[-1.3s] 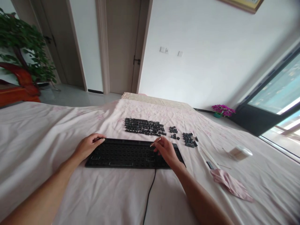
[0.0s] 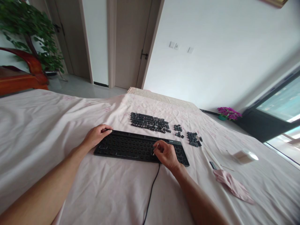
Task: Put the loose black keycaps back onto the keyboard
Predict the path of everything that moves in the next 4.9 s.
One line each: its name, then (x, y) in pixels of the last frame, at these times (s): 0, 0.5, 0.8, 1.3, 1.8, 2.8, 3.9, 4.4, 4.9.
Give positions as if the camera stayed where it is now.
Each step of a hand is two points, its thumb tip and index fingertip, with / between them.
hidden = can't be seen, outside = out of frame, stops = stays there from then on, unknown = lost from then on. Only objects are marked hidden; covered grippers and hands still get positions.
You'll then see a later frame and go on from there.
cotton swab: (155, 149) (150, 140) (150, 143) (153, 149) (147, 142) (150, 150) (144, 145) (145, 150) (143, 141)
right hand: (156, 149)/(154, 147) (152, 141)/(149, 140) (151, 143)/(148, 143) (154, 149)/(152, 149) (148, 143)/(145, 142) (150, 147)/(150, 152) (146, 145)/(142, 146) (147, 148)/(145, 152) (146, 140)/(142, 142)

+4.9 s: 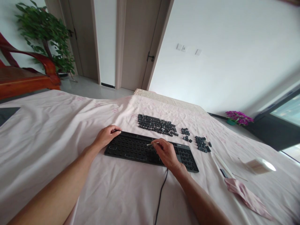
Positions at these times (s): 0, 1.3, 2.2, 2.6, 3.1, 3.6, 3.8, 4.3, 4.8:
cotton swab: (152, 144) (148, 148) (143, 142) (142, 142) (144, 152) (140, 140) (137, 138) (139, 150) (137, 138)
right hand: (155, 144)/(151, 145) (150, 146)/(148, 149) (146, 143)/(142, 143) (145, 144)/(141, 144) (146, 150)/(144, 153) (144, 140)/(140, 141) (140, 139)/(137, 140) (142, 145)/(140, 150) (140, 140)/(136, 139)

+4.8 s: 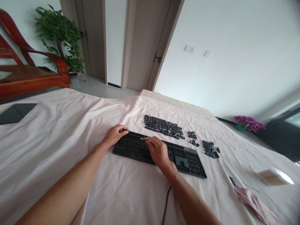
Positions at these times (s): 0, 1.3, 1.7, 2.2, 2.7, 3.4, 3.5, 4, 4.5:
cotton swab: (145, 139) (143, 149) (138, 143) (149, 145) (154, 147) (147, 148) (150, 149) (153, 151) (173, 157)
right hand: (148, 141)/(144, 140) (145, 147)/(144, 150) (142, 145)/(138, 144) (153, 141)/(151, 144) (155, 141)/(154, 145) (150, 146)/(147, 149) (153, 146)/(150, 150) (158, 149)/(153, 152) (176, 151)/(174, 155)

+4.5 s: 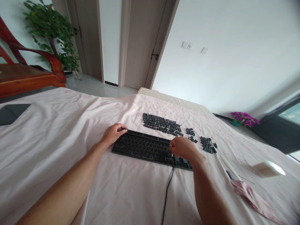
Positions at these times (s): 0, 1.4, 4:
cotton swab: (172, 154) (187, 150) (196, 155)
right hand: (175, 148)/(173, 152) (192, 148)/(190, 151) (202, 153)/(199, 155)

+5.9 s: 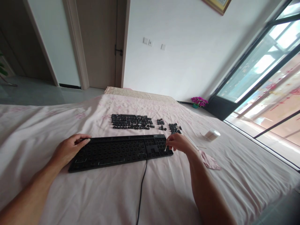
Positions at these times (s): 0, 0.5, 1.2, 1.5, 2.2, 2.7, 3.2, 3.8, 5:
cotton swab: (166, 146) (165, 151) (159, 138) (150, 139) (150, 141) (155, 140) (155, 143) (144, 140) (104, 142)
right hand: (168, 144)/(168, 147) (167, 148)/(166, 150) (162, 136)/(160, 138) (153, 137)/(151, 139) (154, 138)/(152, 140) (159, 137)/(157, 139) (159, 140)/(157, 141) (149, 140)/(146, 141) (108, 139)/(107, 142)

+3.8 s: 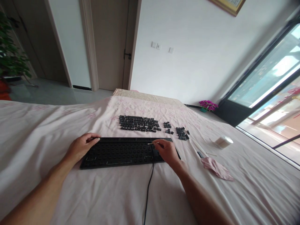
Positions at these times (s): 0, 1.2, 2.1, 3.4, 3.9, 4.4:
cotton swab: (151, 143) (113, 143) (115, 151) (100, 150) (104, 149) (98, 153)
right hand: (156, 143)/(153, 144) (117, 140)/(115, 142) (115, 145)/(116, 149) (105, 149)/(103, 150) (110, 146)/(110, 150) (105, 151)/(104, 154)

